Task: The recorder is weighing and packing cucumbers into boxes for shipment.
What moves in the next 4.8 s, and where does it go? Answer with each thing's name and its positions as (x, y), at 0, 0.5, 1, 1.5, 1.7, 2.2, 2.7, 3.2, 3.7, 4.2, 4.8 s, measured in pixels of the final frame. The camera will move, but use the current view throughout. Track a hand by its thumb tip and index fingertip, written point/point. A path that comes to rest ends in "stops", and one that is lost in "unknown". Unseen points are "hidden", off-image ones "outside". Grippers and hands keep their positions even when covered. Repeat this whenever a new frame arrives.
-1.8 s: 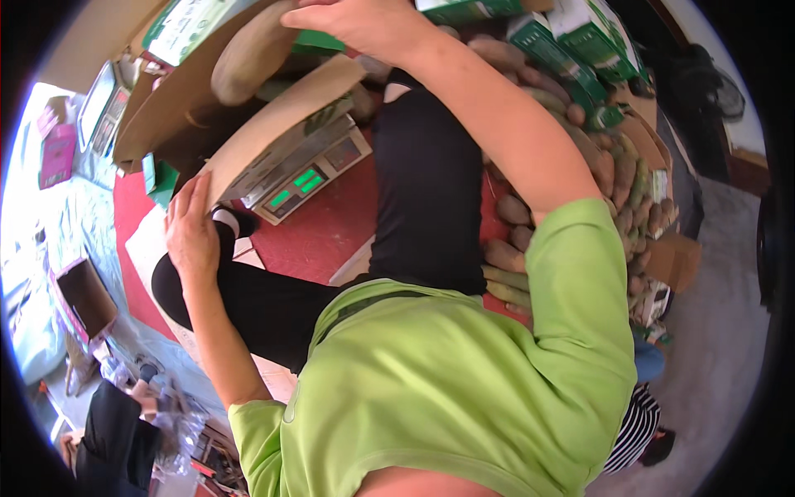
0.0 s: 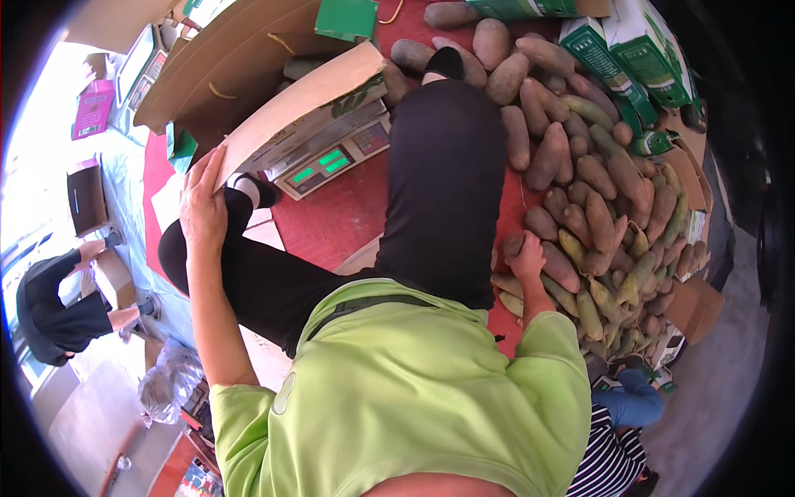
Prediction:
thick brown cucumber: (513, 247) (548, 93) (300, 6) (251, 105) stops
left hand: (210, 185)/(221, 148) (220, 181)/(226, 146) (221, 181)/(226, 147) (220, 180)/(226, 147) (222, 178)/(227, 144) (219, 179)/(226, 145) (216, 182)/(199, 149) (200, 190)/(180, 160) (141, 164)/(146, 154) (179, 141)/(201, 141) (175, 141)/(198, 140)
right hand: (512, 262)/(524, 236) (528, 110)/(572, 73) (226, 55)/outside (461, 2)/outside (548, 117)/(550, 106) (509, 230)/(510, 223) (504, 227)/(505, 222) (507, 166)/(505, 161) (423, 17)/(418, 13) (401, 25)/(393, 23) (388, 13)/(368, 7)

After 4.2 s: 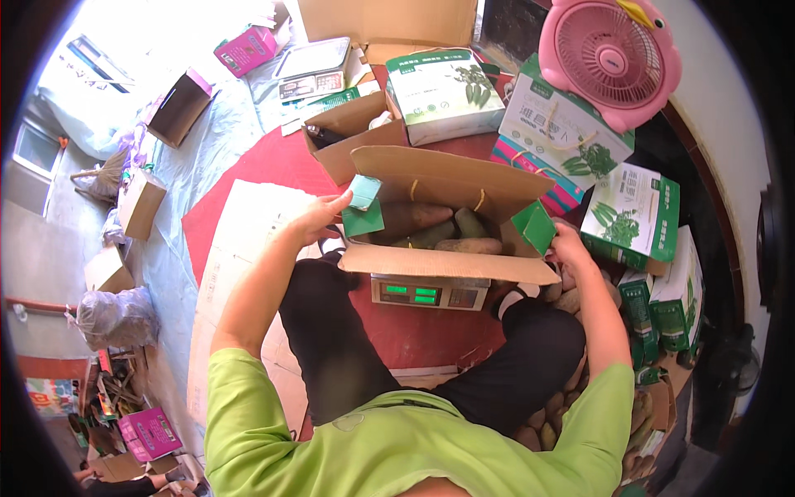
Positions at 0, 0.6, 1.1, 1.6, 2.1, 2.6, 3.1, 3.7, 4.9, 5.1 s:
green and white cardboard produce box: (445, 224) (444, 216) (323, 198) (233, 327) (259, 395) (269, 372) (269, 372) (269, 372) hidden hidden
green and white cardboard produce box: hidden hidden hidden hidden hidden outside outside (585, 417) (664, 330) (658, 282)
left hand: (351, 191)/(355, 202) (346, 187)/(356, 201) (228, 213)/(252, 216) (178, 353)/(194, 345) (211, 395)/(223, 397) (196, 329)/(201, 323) (226, 256)/(228, 241) (356, 247)/(361, 233) (362, 255)/(362, 238) (365, 252)/(364, 236)
right hand: (544, 237)/(539, 231) (549, 229)/(538, 213) (452, 147)/(446, 127) (289, 271)/(286, 250) (280, 325)/(267, 321) (404, 213)/(399, 197) (586, 256)/(586, 247) (635, 374)/(645, 364) (670, 329)/(675, 324) (636, 255)/(637, 244)

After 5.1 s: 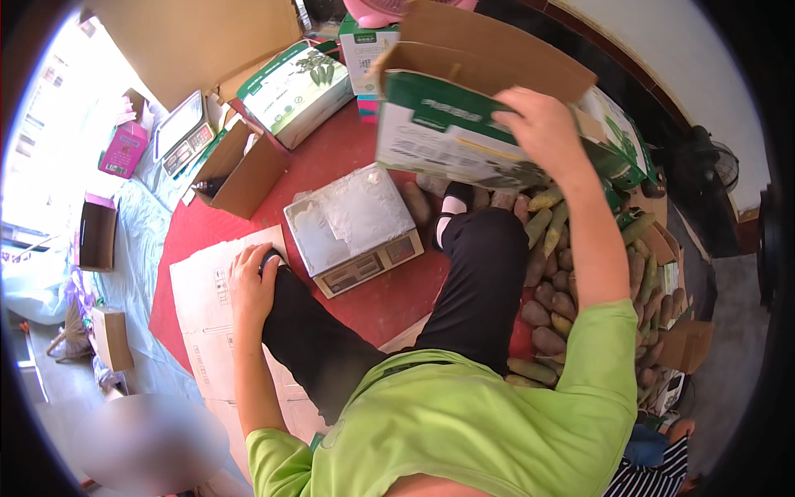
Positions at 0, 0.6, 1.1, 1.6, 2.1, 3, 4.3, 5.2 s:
green and white cardboard produce box: (484, 112) (338, 180) (330, 180) (339, 183) (342, 186) (322, 190) (334, 181) (325, 181)
green cucumber: (543, 220) (543, 220) (543, 220) (543, 220) (543, 220) (524, 237) (525, 203) (308, 219)
left hand: (274, 259)/(268, 246) (269, 261)/(255, 241) (289, 250)/(286, 218) (297, 254)/(300, 245) (295, 256)/(298, 247) (289, 249)/(291, 239) (296, 242)/(299, 237) (291, 251)/(294, 245)
right hand: (500, 115)/(497, 106) (335, 210)/(334, 211) (373, 177)/(372, 172) (436, 158)/(438, 154) (443, 192)/(434, 181) (505, 265)/(513, 267) (520, 230)/(523, 226) (349, 203)/(345, 194)

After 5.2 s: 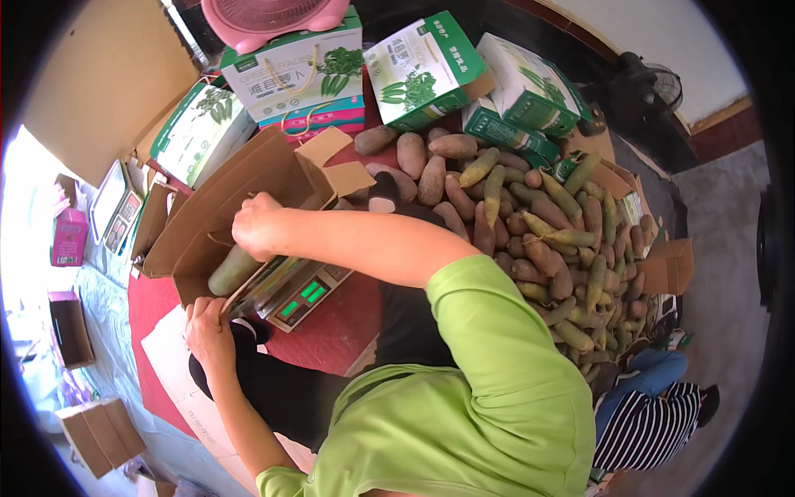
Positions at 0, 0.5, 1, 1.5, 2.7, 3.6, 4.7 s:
green and white cardboard produce box: (242, 224) (255, 223) (258, 225) (259, 221) (241, 234) (257, 226) (259, 223)
green cucumber: (234, 270) (252, 258) (268, 248) (283, 240) (283, 240) hidden hidden
long green cucumber: (493, 194) (493, 194) (492, 195) (494, 191) (338, 134) hidden hidden
right hand: (263, 245)/(258, 236) (371, 148)/(368, 138) (487, 228)/(493, 228) (484, 210)/(491, 214) (412, 137)/(399, 147) (453, 158)/(446, 153) (525, 291)/(526, 287)

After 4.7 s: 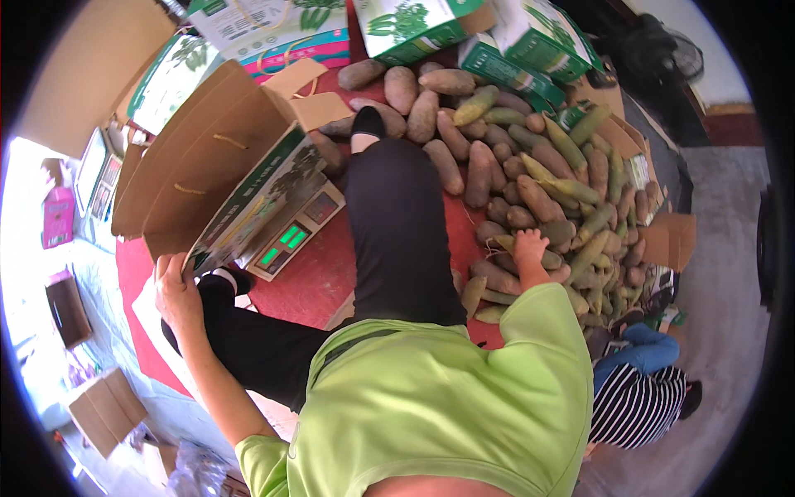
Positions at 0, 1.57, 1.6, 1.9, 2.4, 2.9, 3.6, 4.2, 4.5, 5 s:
green and white cardboard produce box: (224, 168) (208, 177) (209, 176) (222, 173) (221, 176) (213, 180) (206, 189) (206, 189) (214, 186) (224, 175)
dull green cucumber: (554, 232) (230, 175) (230, 175) hidden hidden hidden hidden hidden hidden hidden
curved green cucumber: (472, 296) (472, 296) (472, 296) (472, 296) (472, 296) (479, 294) (420, 89) (229, 183) stops
right hand: (521, 241)/(521, 237) (293, 102)/(288, 76) (315, 94)/(309, 73) (447, 170)/(449, 156) (475, 282)/(475, 270) (476, 290)/(476, 274) (472, 99)/(484, 79) (272, 89)/(273, 61) (439, 124)/(439, 110) (463, 252)/(465, 246)

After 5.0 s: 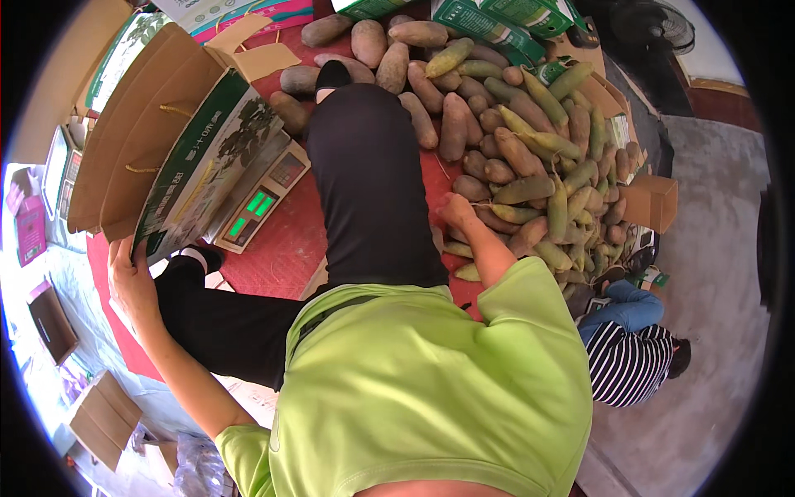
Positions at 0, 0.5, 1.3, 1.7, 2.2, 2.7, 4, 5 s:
green and white cardboard produce box: (180, 143) (174, 154) (166, 159) (160, 155) (159, 163) (163, 151) (171, 151) (155, 167)
tapered olive green cucumber: (524, 190) (524, 190) (528, 187) (479, 129) outside (220, 85) stops
yellow-green cucumber: (551, 144) (551, 144) (551, 144) (551, 144) hidden hidden (560, 149) outside
left hand: (137, 242)/(135, 233) (139, 241)/(137, 235) (141, 240)/(140, 236) (145, 242)/(145, 236) (146, 244)/(145, 236) (139, 247)/(138, 239) (132, 257)/(123, 248) (132, 258)/(126, 253)
right hand: (440, 208)/(443, 202) (478, 206)/(476, 200) (488, 180)/(484, 182) (472, 80)/(466, 82) unknown

